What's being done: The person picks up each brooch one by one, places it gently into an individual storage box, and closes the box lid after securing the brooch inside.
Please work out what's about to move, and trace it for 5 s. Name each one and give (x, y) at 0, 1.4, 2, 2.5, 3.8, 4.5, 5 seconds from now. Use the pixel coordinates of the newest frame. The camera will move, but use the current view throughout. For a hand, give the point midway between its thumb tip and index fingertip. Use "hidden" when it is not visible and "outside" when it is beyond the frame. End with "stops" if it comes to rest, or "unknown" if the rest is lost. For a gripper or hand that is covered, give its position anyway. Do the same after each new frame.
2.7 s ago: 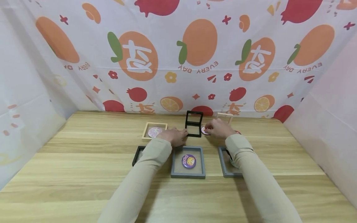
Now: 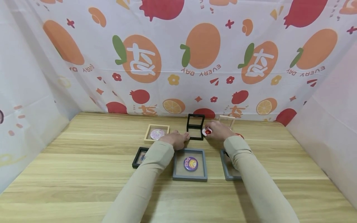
white brooch with red flower: (207, 132) (202, 132) (201, 132) (200, 132) (194, 131) stops
right hand: (197, 133) (192, 133) (190, 133) (189, 134) (184, 134) stops

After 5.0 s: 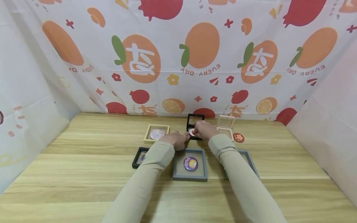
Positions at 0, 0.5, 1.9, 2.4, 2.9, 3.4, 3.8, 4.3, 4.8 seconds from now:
left hand: (177, 141) (175, 129) (177, 119) (176, 119) (176, 120) (179, 128) (178, 133) (178, 135) (181, 136)
right hand: (185, 135) (192, 129) (195, 119) (194, 118) (194, 119) (193, 128) (190, 131) stops

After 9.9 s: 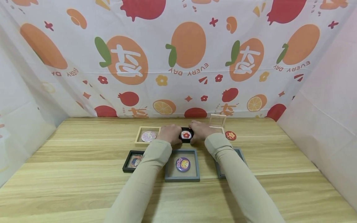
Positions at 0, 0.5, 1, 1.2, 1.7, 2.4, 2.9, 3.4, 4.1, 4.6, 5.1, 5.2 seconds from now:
left hand: (171, 139) (171, 139) (178, 134) (180, 134) (186, 134) (195, 134) (201, 136) (202, 139) (199, 141) stops
right hand: (181, 138) (180, 138) (180, 134) (186, 132) (198, 132) (209, 133) (215, 132) (219, 134) stops

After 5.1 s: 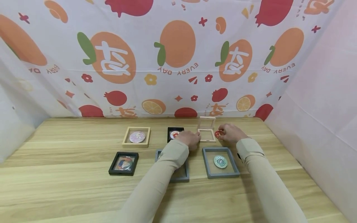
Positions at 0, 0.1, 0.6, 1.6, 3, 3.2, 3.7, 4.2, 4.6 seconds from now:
red and gold round brooch: (220, 134) (220, 134) (219, 134) (220, 134) (215, 133) (215, 134) (212, 134) (211, 134) (208, 134)
right hand: (210, 135) (210, 135) (211, 136) (210, 135) (205, 135) (204, 135) (202, 135) (200, 136) (198, 137)

